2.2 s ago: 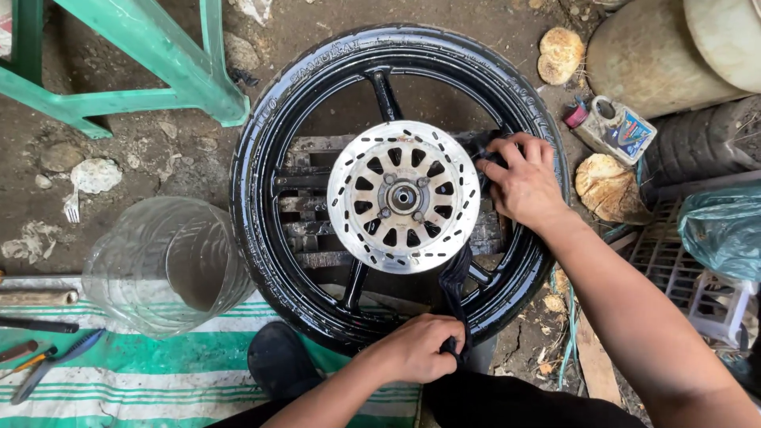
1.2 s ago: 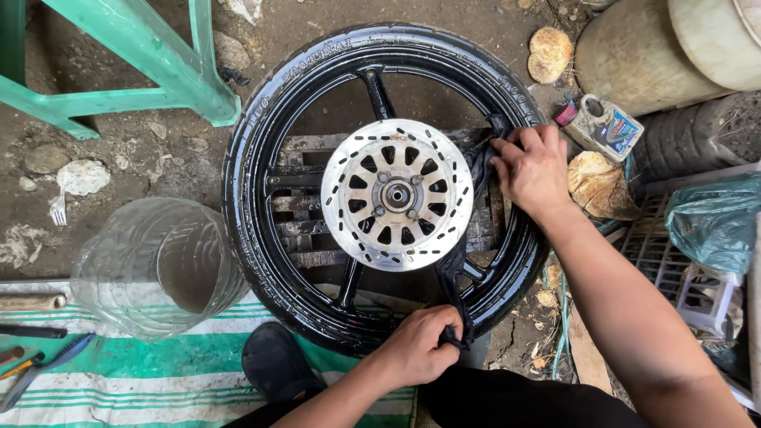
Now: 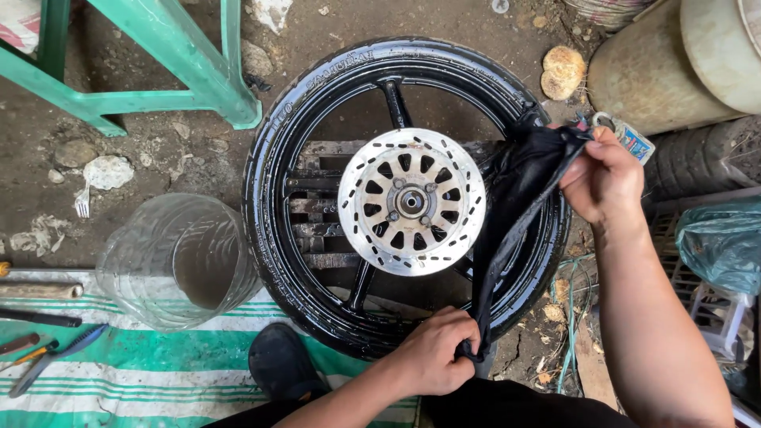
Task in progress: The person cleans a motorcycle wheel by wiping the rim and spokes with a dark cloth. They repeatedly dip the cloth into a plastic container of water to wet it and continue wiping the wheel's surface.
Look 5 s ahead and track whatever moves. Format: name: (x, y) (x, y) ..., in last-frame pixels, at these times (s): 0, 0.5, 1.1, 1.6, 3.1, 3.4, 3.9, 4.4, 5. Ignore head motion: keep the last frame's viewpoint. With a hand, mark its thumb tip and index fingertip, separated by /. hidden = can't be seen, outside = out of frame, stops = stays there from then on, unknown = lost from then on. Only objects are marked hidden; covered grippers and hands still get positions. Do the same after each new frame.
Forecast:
dark cloth: (509, 208) (483, 246) (485, 248) (483, 255) (471, 289) (470, 287) (469, 289) (468, 289) (473, 270)
left hand: (460, 359)/(469, 353) (461, 363)/(471, 354) (465, 362)/(476, 352) (458, 354)/(468, 346) (444, 360)/(452, 349) (445, 359)/(452, 347) (443, 358)/(450, 346) (441, 359)/(448, 347) (429, 356)/(434, 348)
right hand: (588, 150)/(587, 141) (507, 187)/(503, 156) (503, 201)/(506, 152) (510, 199)/(499, 174) (489, 237)/(487, 182) (488, 237)/(481, 213) (450, 236)/(440, 213) (465, 245)/(449, 225) (499, 200)/(492, 188)

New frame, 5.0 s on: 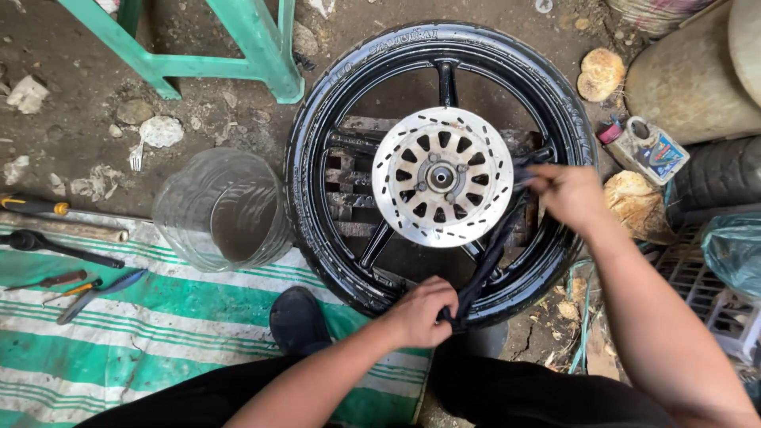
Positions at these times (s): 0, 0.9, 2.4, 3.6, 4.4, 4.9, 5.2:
dark cloth: (495, 247) (315, 226) (406, 260) (340, 230) (340, 204) (272, 147) (253, 141)
black motorcycle wheel with brake disc: (441, 177) (441, 177) (441, 177) (441, 177) (441, 177) (448, 171) (455, 169)
left hand: (444, 323)/(449, 317) (283, 294)/(295, 294) (336, 239)/(377, 244) (332, 215)/(379, 211) (336, 200)/(341, 193) (271, 136)/(259, 142) (247, 129)/(237, 137)
right hand: (527, 183)/(521, 172) (337, 217)/(332, 217) (471, 282)/(490, 273) (445, 249)/(462, 225) (404, 241)/(393, 234) (370, 234)/(396, 241) (383, 246)/(413, 242)

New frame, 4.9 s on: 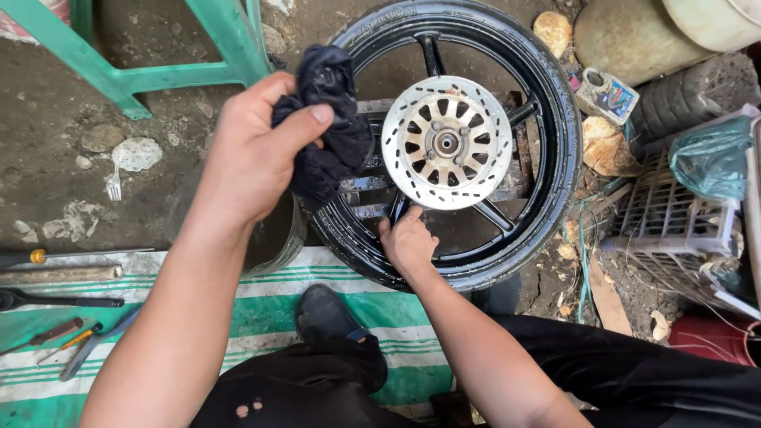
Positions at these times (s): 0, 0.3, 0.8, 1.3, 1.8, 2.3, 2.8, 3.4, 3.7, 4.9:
dark cloth: (328, 122) (310, 120) (306, 128) (329, 132) (415, 174) (503, 217) (467, 236) (456, 238) (456, 231) (433, 226)
left hand: (327, 111)/(315, 119) (304, 108)/(293, 118) (303, 114)/(302, 119) (330, 122)/(330, 121) (416, 184)/(407, 185) (475, 238)/(460, 194) (415, 257)/(440, 228) (419, 248)/(450, 229) (412, 247)/(448, 227) (425, 234)/(473, 216)
right hand: (384, 217)/(409, 219) (396, 228)/(423, 218) (512, 199)/(519, 201) (514, 130)/(503, 120) (524, 186)/(519, 167) (553, 198)/(549, 189) (528, 211)/(525, 208) (502, 245)/(511, 228) (490, 247)/(510, 222) (451, 221)/(461, 173)

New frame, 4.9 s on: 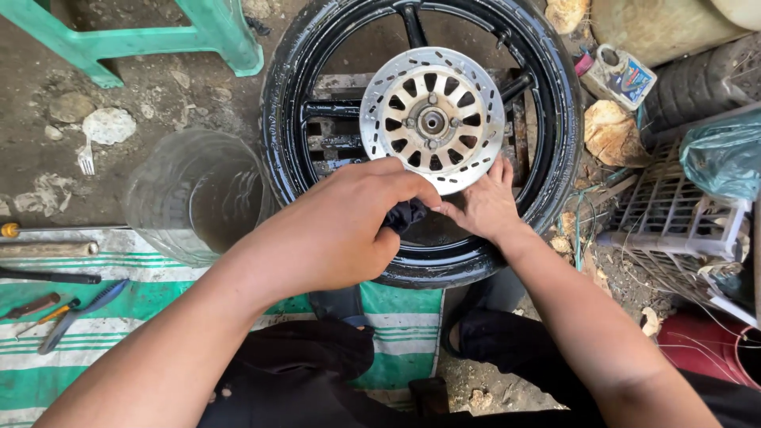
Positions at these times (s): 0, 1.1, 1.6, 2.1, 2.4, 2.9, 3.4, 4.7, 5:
dark cloth: (407, 214) (421, 213) (420, 203) (402, 203) (405, 212) (428, 210) (418, 205) (235, 193) (229, 192)
left hand: (379, 230)/(435, 211) (369, 227)/(425, 197) (366, 216)/(420, 188) (363, 217)/(419, 188) (365, 221)/(418, 189) (370, 220)/(429, 192) (358, 224)/(415, 195) (230, 182)/(227, 170) (256, 210)/(261, 206)
right hand: (434, 207)/(447, 155) (463, 227)/(474, 187) (487, 249)/(496, 205) (484, 239)/(490, 202) (448, 213)/(466, 187) (496, 234)/(506, 210) (503, 225)/(498, 202) (292, 181)/(283, 179) (341, 178)/(328, 179)

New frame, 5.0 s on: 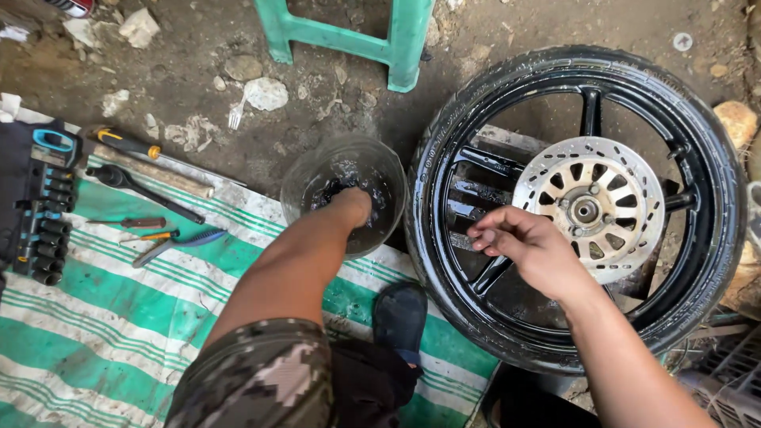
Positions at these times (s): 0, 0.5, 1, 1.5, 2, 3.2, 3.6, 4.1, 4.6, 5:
dark cloth: (339, 190) (352, 187) (345, 183) (364, 199) (325, 173) (318, 167) (357, 190) (358, 218) (345, 129) (349, 211)
left hand: (356, 215)/(359, 212) (357, 173)/(375, 145) (291, 183)/(312, 162) (370, 235)/(369, 231) (305, 179)/(338, 140) (226, 185)/(280, 165) (336, 183)/(342, 182) (344, 238)/(347, 225) (366, 204)/(348, 171) (314, 201)/(315, 184)
right hand: (490, 235)/(475, 230) (360, 205)/(356, 156) (400, 151)/(391, 148) (450, 234)/(440, 224) (352, 180)/(349, 178) (394, 149)/(430, 153) (370, 190)/(376, 178) (361, 237)/(364, 208) (335, 103)/(341, 130) (361, 160)/(360, 186)

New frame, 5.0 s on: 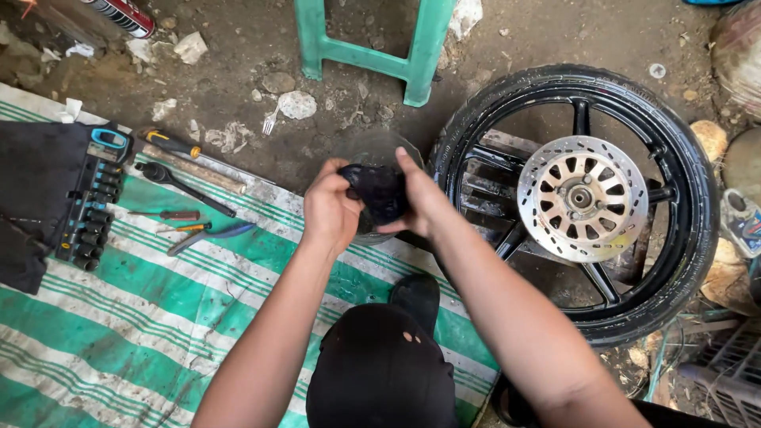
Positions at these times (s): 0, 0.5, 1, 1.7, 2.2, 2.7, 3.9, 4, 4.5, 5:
dark cloth: (377, 193) (370, 207) (364, 211) (438, 188) (661, 177) outside (503, 216) (499, 215) (503, 216) (524, 197)
left hand: (346, 182)/(348, 168) (369, 166)/(359, 177) (378, 140)/(379, 171) (431, 170)/(400, 140) (570, 172)/(565, 174) (559, 230)/(546, 220) (513, 191)/(517, 170) (512, 189)/(517, 170) (513, 188)/(517, 170) (539, 156)/(536, 139)
right hand: (392, 144)/(385, 174) (358, 180)/(362, 190) (348, 211)/(360, 190) (474, 179)/(473, 177) outside outside (496, 291)/(486, 264) (495, 285)/(484, 262) (485, 281)/(488, 271) (529, 276)/(515, 262)

